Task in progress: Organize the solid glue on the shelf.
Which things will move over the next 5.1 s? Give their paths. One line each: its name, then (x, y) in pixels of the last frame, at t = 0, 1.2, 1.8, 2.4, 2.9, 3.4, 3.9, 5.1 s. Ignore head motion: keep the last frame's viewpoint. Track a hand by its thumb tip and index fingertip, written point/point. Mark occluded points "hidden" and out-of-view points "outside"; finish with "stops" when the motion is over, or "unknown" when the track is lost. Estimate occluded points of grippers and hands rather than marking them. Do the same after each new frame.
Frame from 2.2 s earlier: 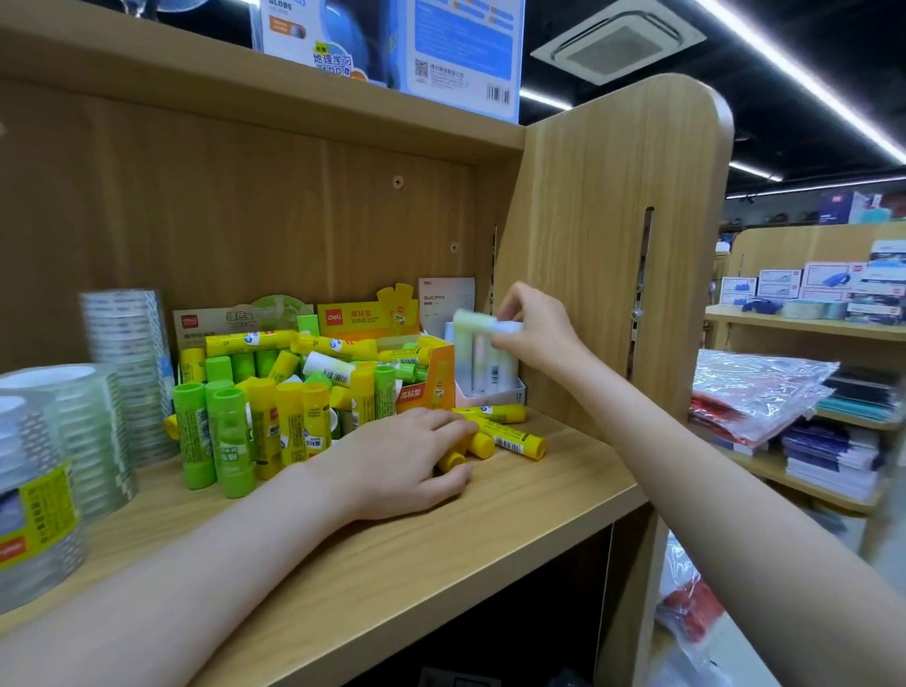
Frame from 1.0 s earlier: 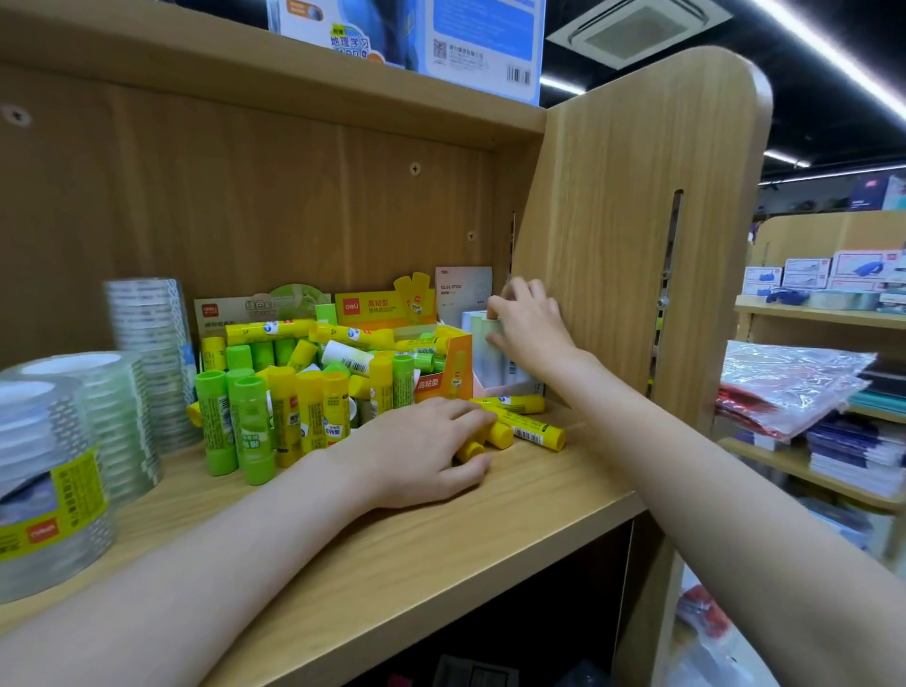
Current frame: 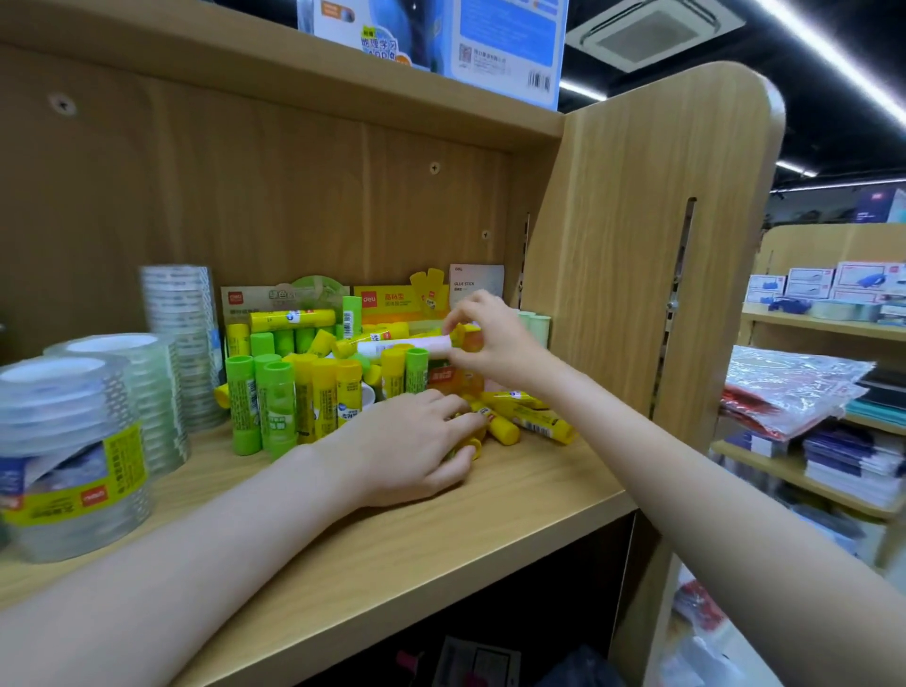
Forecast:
pale pink glue stick: (405, 347) (538, 296) (527, 304) (522, 326) (518, 347) (519, 347) (518, 345) (478, 316)
left hand: (479, 446)/(485, 413) (477, 442)/(469, 423) (476, 443)/(469, 427) (476, 442)/(468, 425) (476, 442)/(471, 423) (477, 444)/(473, 420) (476, 442)/(473, 421) (472, 443)/(471, 427)
right hand: (445, 347)/(444, 335) (535, 326)/(555, 282) (521, 311)/(525, 261) (533, 301)/(539, 279) (520, 311)/(519, 311) (530, 321)/(524, 314) (512, 319)/(516, 313) (472, 293)/(475, 291)

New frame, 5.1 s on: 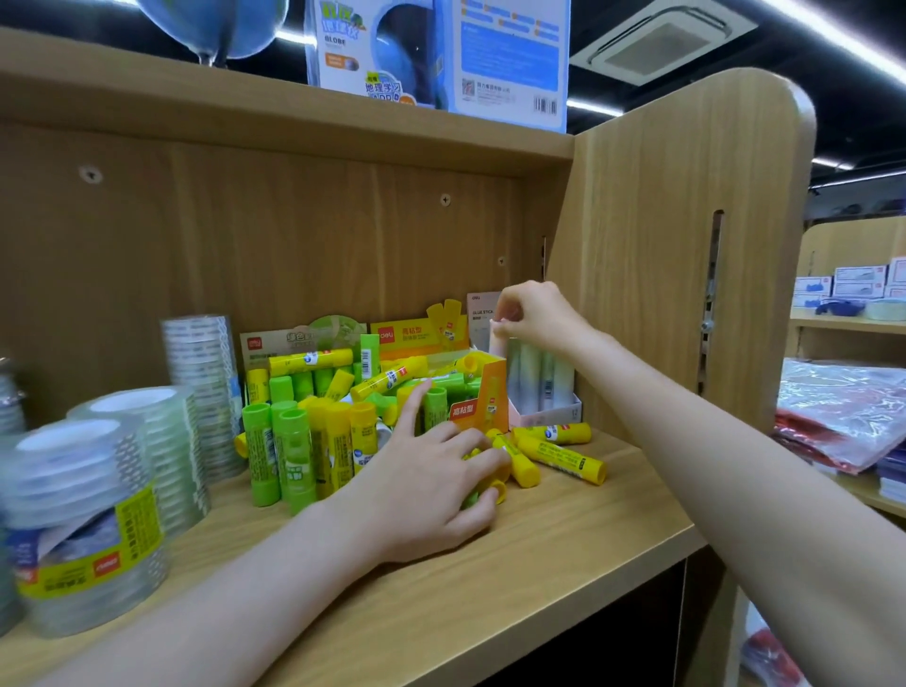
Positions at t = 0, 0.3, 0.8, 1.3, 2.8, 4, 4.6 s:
pale pink glue stick: (498, 347) (496, 351) (496, 353) (501, 356) (514, 372) (510, 370) (498, 351)
left hand: (497, 486)/(496, 466) (496, 486)/(498, 466) (499, 486)/(500, 467) (498, 486)/(502, 467) (547, 433)/(521, 422) (548, 431)/(526, 421) (538, 437)/(510, 438)
right hand: (492, 322)/(494, 320) (490, 335)/(490, 336) (496, 334)/(489, 337) (492, 339)/(495, 339) (502, 336)/(500, 340) (500, 337)/(493, 341) (566, 359)/(552, 356)

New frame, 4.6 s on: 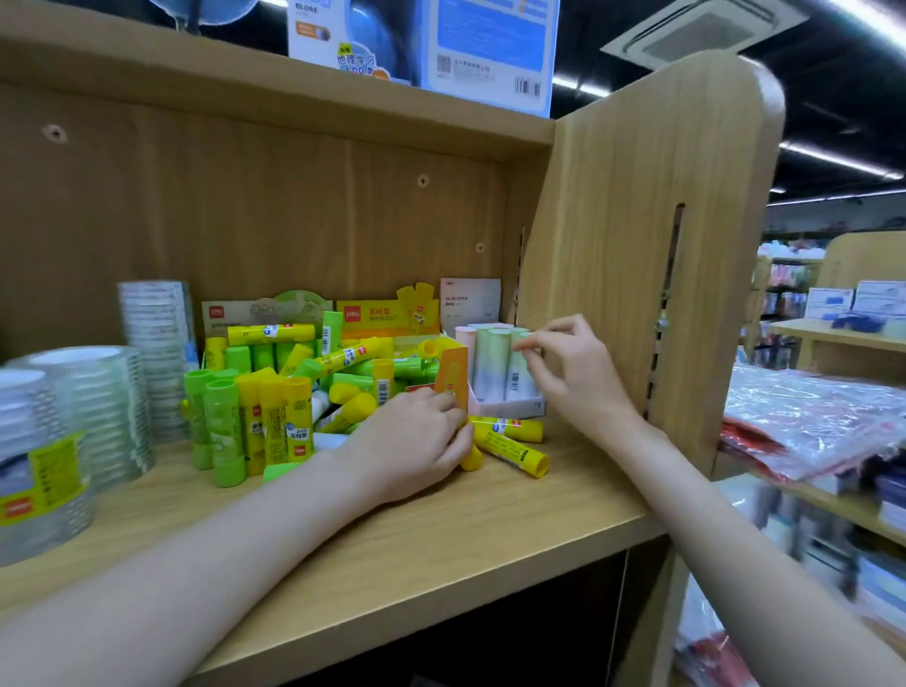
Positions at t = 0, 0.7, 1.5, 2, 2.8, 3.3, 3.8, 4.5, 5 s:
pale blue glue stick: (330, 442) (331, 446) (332, 451) (475, 374) (495, 366) (506, 362) (497, 369) stops
yellow glue stick: (510, 450) (483, 463) stops
left hand: (479, 426)/(465, 425) (391, 473)/(388, 451) (286, 461)/(296, 391) (378, 462)/(371, 458) (392, 448)/(426, 411) (392, 444)/(424, 413) (401, 449)/(416, 436) (319, 490)/(322, 445) (285, 493)/(249, 399)
right hand: (526, 350)/(513, 346) (443, 491)/(442, 447) (334, 461)/(356, 442) (511, 329)/(523, 331) (492, 378)/(494, 337) (502, 360)/(514, 333) (513, 377)/(519, 366) (393, 409)/(400, 386) (288, 411)/(312, 389)

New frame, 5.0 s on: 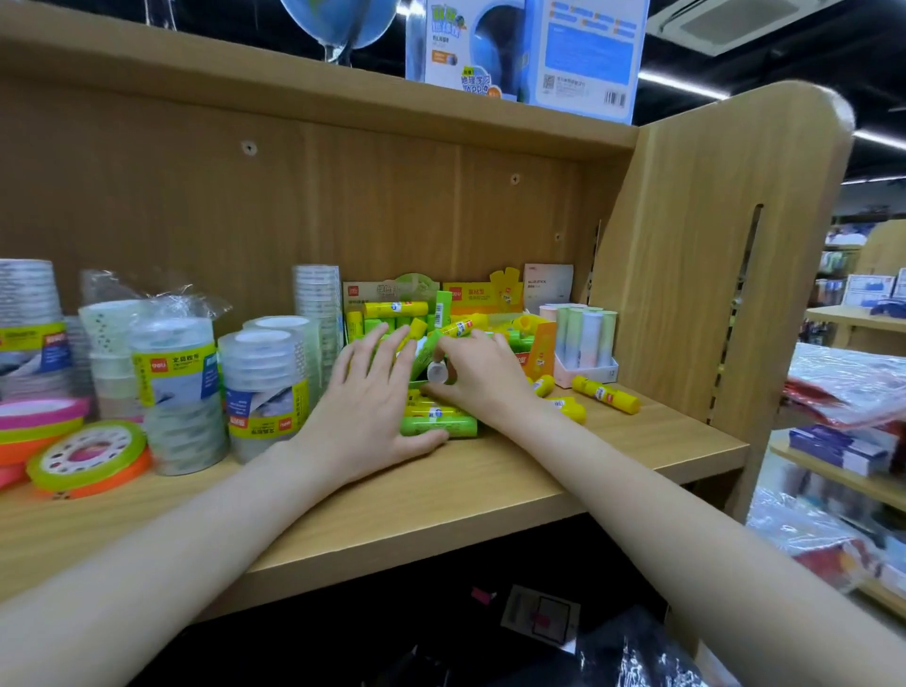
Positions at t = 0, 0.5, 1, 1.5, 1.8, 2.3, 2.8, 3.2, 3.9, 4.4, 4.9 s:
pale blue glue stick: (437, 373) (509, 344) (604, 314) (588, 321) (577, 336) (577, 337) (573, 335) (563, 329) (563, 332) (566, 331) (570, 336)
yellow glue stick: (563, 411) (563, 411) (563, 411) (563, 411) (563, 411) (555, 424) (537, 412) (532, 413) (534, 412) (537, 407) (532, 397)
left hand: (446, 426)/(399, 359) (459, 423)/(431, 369) (501, 410)/(502, 377) (500, 409)/(501, 374) (545, 396)/(547, 373) (546, 437)/(558, 419) (540, 431)/(536, 403) (537, 428)/(533, 400) (536, 427)/(532, 400) (532, 417)/(532, 395) (533, 407)/(510, 401)
right hand: (426, 369)/(439, 353) (548, 315)/(551, 324) (591, 323)/(607, 334) (582, 340)/(583, 288) (582, 327)/(575, 298) (586, 327)/(576, 303) (556, 325)/(549, 301) (559, 303)/(567, 304) (551, 306)/(559, 304) (562, 299)/(569, 302) (557, 309)/(558, 309)

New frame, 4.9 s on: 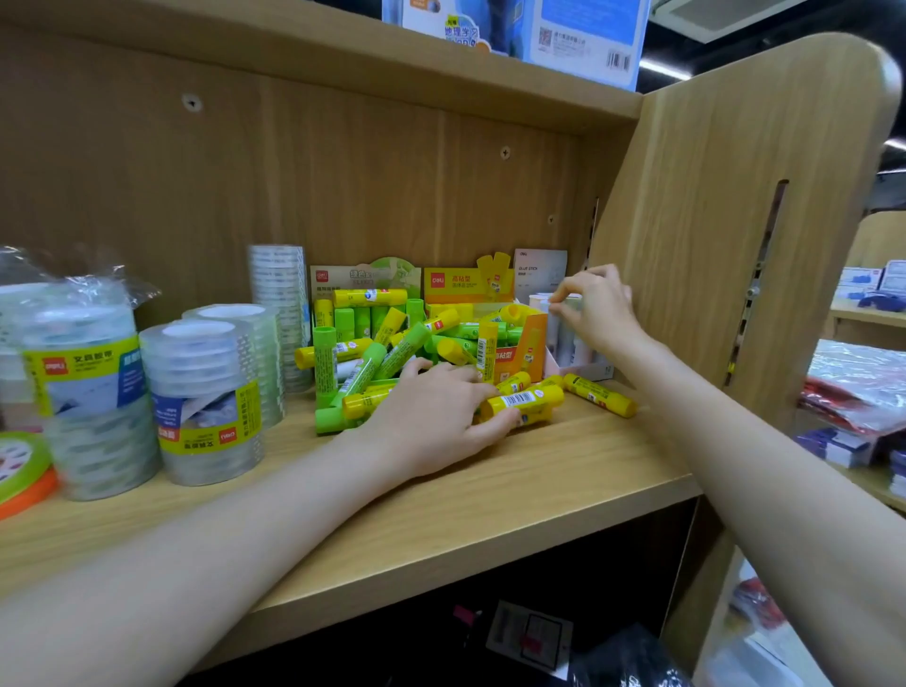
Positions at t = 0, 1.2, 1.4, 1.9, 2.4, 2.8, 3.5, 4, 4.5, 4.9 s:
yellow glue stick: (524, 401) (508, 423) (492, 417) (496, 413) stops
left hand: (525, 412)/(498, 402) (465, 382)/(456, 370) (487, 408)/(491, 362) (519, 402)/(501, 346) (504, 407)/(501, 375) (505, 402)/(493, 372) (497, 399)/(474, 388) (501, 417)/(498, 394) (491, 415)/(455, 407) (496, 405)/(517, 347)
right hand: (550, 299)/(552, 299) (496, 433)/(491, 407) (497, 417)/(505, 382) (529, 344)/(522, 325) (494, 314)/(492, 295) (493, 332)/(486, 300) (542, 392)/(537, 374) (529, 380)/(529, 365) (477, 330)/(477, 291) (479, 322)/(480, 303)

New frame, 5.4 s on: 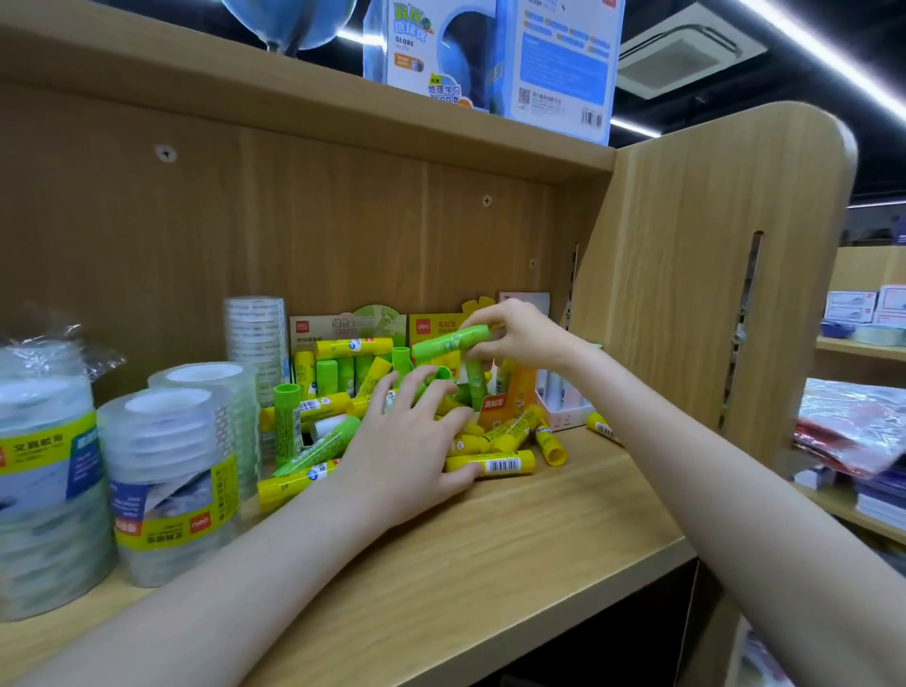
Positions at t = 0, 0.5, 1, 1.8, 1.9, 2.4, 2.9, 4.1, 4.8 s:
green glue stick: (450, 343) (561, 406) (524, 451) (496, 450) stops
green glue stick: (476, 380) (526, 461) (495, 472) stops
green glue stick: hidden (471, 389) (471, 389) (461, 381) (456, 382) (535, 437) (492, 427) stops
yellow glue stick: hidden hidden hidden hidden hidden hidden (555, 442) (485, 361) (488, 363)
left hand: (479, 467)/(454, 440) (477, 467)/(449, 420) (509, 490)/(528, 421) (496, 469)/(505, 411) (493, 470)/(507, 410) (497, 464)/(501, 404) (495, 478)/(523, 427) (494, 478)/(509, 423) (493, 477)/(509, 422)
right hand: (465, 355)/(458, 341) (556, 430)/(545, 425) (525, 428)/(518, 416) (475, 375)/(474, 362) (470, 373)/(476, 359) (543, 456)/(552, 441) (538, 416)/(517, 401) (482, 350)/(488, 336) (482, 347)/(490, 332)

